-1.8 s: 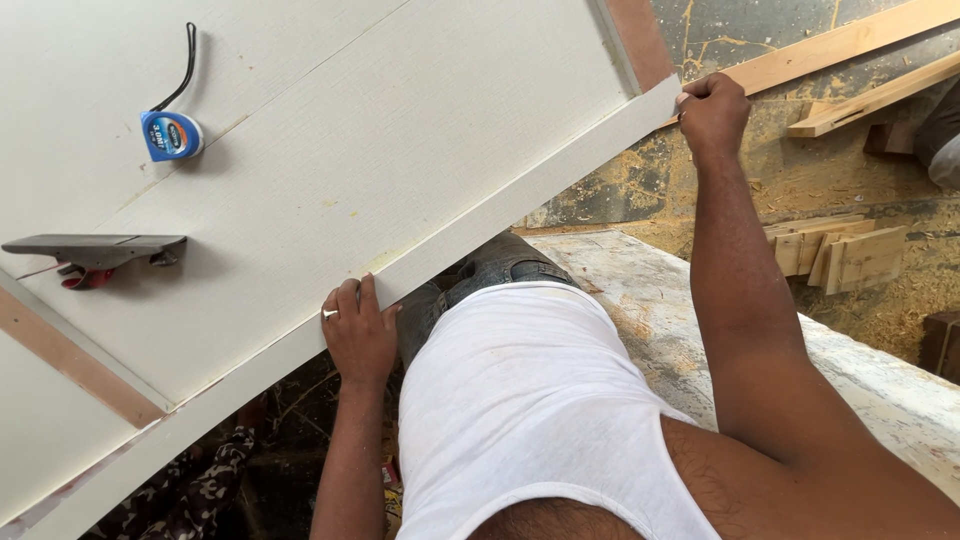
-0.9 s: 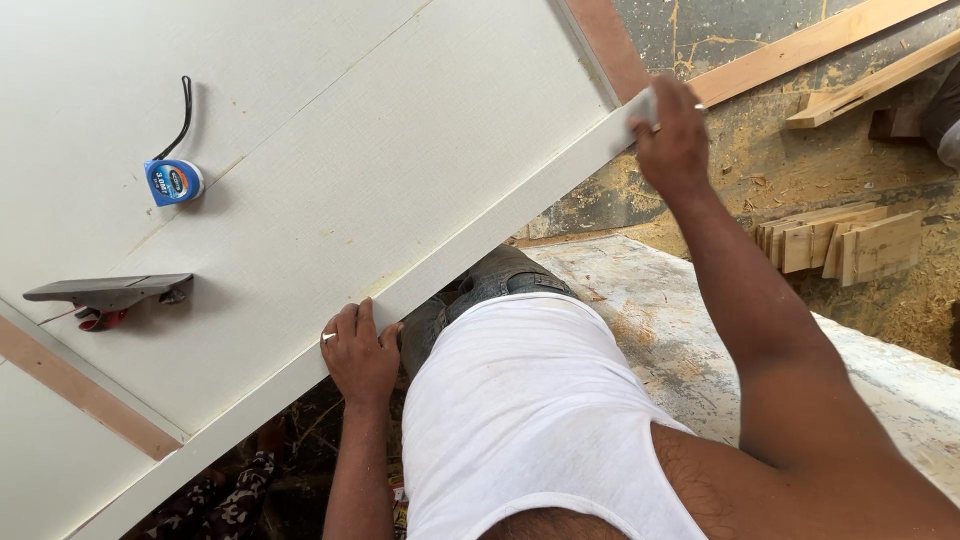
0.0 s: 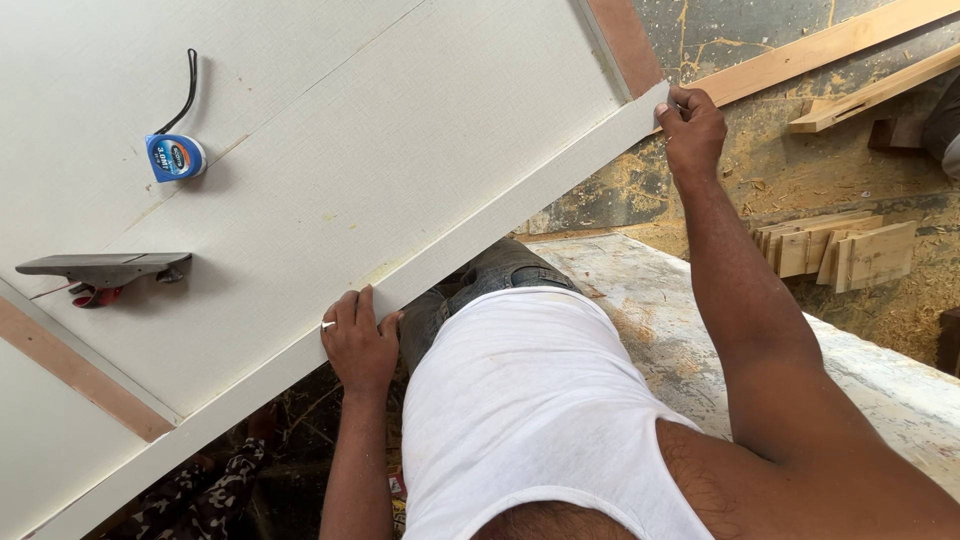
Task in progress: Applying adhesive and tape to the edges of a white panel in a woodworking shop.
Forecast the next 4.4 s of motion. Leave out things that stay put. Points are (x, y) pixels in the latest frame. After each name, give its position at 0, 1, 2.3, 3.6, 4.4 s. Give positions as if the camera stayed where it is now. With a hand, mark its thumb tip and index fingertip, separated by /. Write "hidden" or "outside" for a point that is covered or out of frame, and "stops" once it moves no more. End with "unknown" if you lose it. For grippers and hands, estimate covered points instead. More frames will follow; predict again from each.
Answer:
long white laminate edge strip: (303, 359) (302, 356) (292, 362) (211, 426) (177, 451)
left hand: (400, 316)/(364, 292) (399, 315)/(363, 292) (397, 316)/(363, 292) (293, 381)/(267, 361) (266, 418)/(216, 410)
right hand: (662, 107)/(673, 91) (657, 110)/(673, 100) (610, 178)/(628, 108) (424, 311)/(397, 299) (338, 401)/(295, 387)

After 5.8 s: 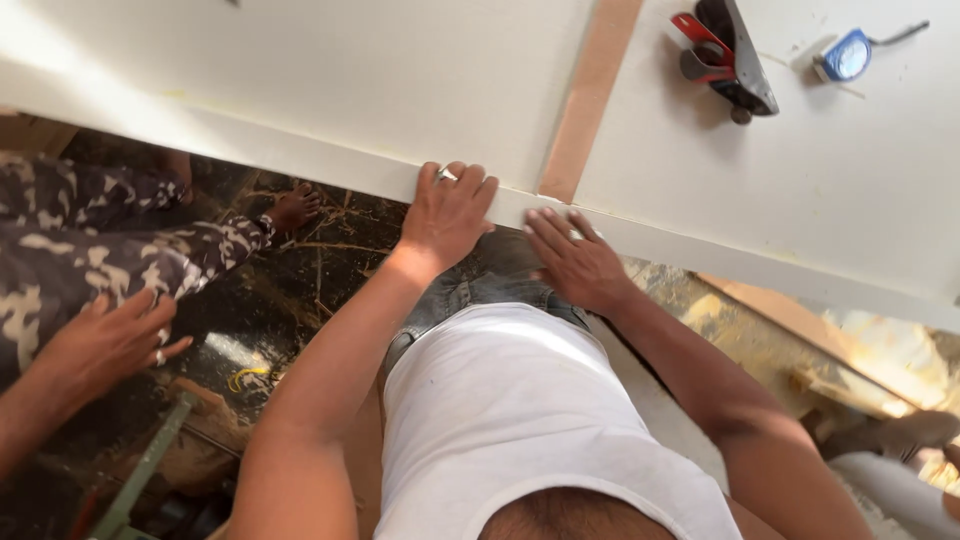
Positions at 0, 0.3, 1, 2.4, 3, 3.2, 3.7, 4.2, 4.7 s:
long white laminate edge strip: (513, 208) (533, 215) (548, 213) outside outside outside outside (289, 136) (226, 122)
left hand: (491, 224)/(484, 183) (441, 212)/(438, 161) (439, 205)/(441, 159) (139, 236)/(79, 216) outside outside outside outside outside
right hand: (534, 276)/(529, 224) (592, 282)/(594, 239) (479, 254)/(470, 206) (131, 188)/(76, 108) (8, 164)/outside outside outside (201, 179)/(235, 136) outside/(58, 77)

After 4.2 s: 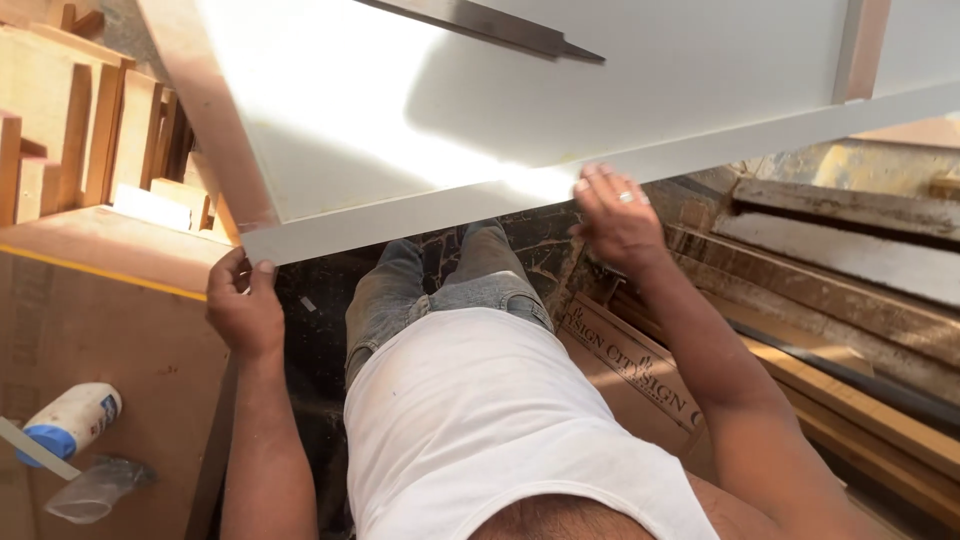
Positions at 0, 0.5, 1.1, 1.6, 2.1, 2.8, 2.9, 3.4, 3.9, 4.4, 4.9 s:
long white laminate edge strip: (675, 156) (636, 168) (545, 188) (467, 222) (468, 215) (487, 215) (490, 217) (485, 258) stops
left hand: (267, 262)/(250, 251) (262, 260)/(248, 253) (261, 262)/(243, 255) (248, 270)/(243, 262) (229, 271)/(244, 248) (246, 270)/(250, 253) (238, 270)/(242, 254) (297, 273)/(314, 251) (301, 299)/(295, 290) (277, 313)/(270, 305) (203, 272)/(252, 212)
right hand: (570, 229)/(581, 184) (448, 266)/(474, 198) (546, 219)/(567, 157) (329, 292)/(285, 250) (292, 309)/(238, 257) (319, 308)/(301, 237) (321, 310)/(291, 241) (431, 141)/(334, 169) (196, 140)/(159, 143) (156, 7)/(155, 11) (284, 138)/(214, 169)

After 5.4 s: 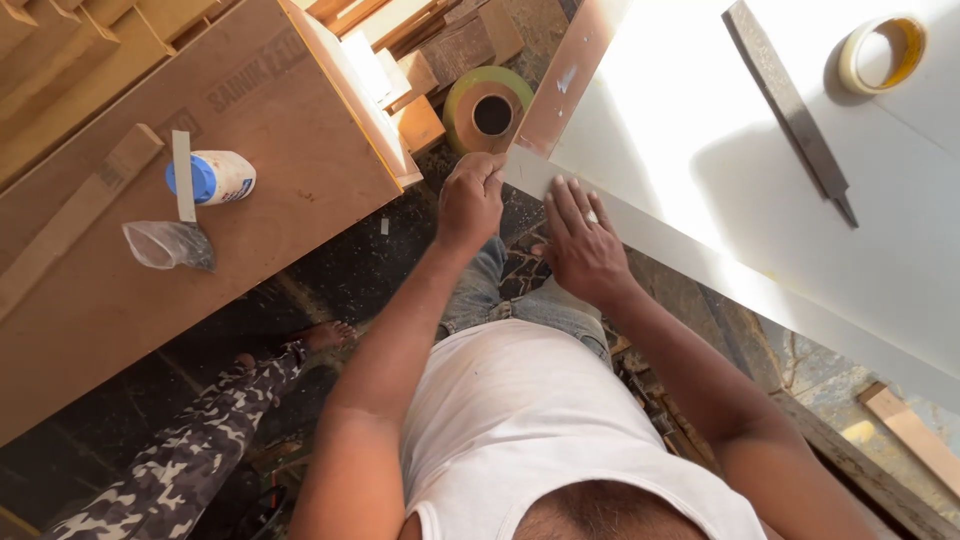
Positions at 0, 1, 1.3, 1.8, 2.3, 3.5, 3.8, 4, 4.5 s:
left hand: (495, 167)/(497, 153) (498, 164)/(492, 151) (490, 161)/(486, 150) (504, 181)/(501, 166) (503, 177)/(501, 175) (516, 176)/(513, 149) (644, 265)/(672, 214) (634, 256)/(657, 213) (689, 292)/(726, 241)
right hand: (536, 245)/(552, 192) (732, 314)/(788, 285) (736, 313)/(825, 301) (540, 210)/(552, 169) (536, 211)/(547, 173) (797, 343)/(880, 334) (694, 319)/(760, 286) (799, 362)/(837, 334) outside

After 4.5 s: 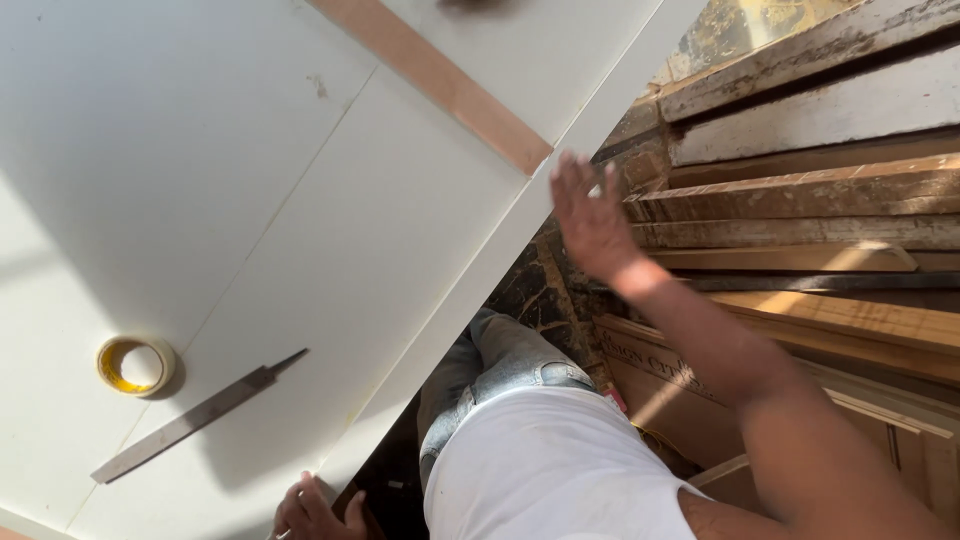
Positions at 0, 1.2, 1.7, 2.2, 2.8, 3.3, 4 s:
masking tape roll: (135, 364) hidden hidden hidden hidden (158, 328) outside
right hand: (595, 203)/(561, 153) outside outside outside outside (535, 82)/(534, 83) outside

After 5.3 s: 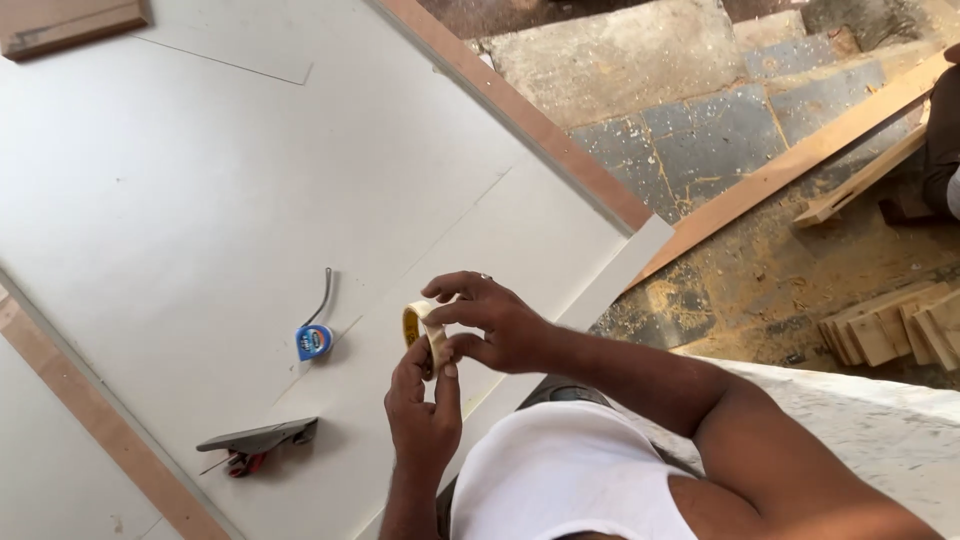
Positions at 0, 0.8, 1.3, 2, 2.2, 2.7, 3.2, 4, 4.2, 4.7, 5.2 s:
masking tape roll: (425, 333) (537, 286) (589, 265) (589, 265) (589, 265) (589, 265) (589, 265) (608, 258) (599, 257) (569, 263) (586, 277)
piece of masking tape: hidden (695, 168) (678, 231) (667, 232) (672, 224) (671, 225) (664, 236) (674, 226) stops
piece of masking tape: hidden hidden hidden hidden hidden hidden hidden hidden hidden (711, 226) (678, 245)
left hand: (446, 366)/(435, 344) (467, 317)/(472, 317) (632, 308)/(608, 287) (630, 313)/(608, 294) (630, 313)/(608, 294) (630, 314)/(607, 295) (629, 313)/(606, 292) (622, 271)/(591, 225) (623, 273)/(610, 234) (599, 263)/(595, 263) (640, 307)/(615, 285)
right hand: (446, 352)/(435, 321) (721, 161)/(728, 162) (682, 229)/(691, 228) (657, 236)/(678, 226) (648, 248)/(694, 209) (644, 261)/(668, 232) (649, 253)/(661, 234) (636, 252)/(630, 233) (630, 256)/(633, 249) (718, 226)/(722, 228) (671, 246)/(686, 249)

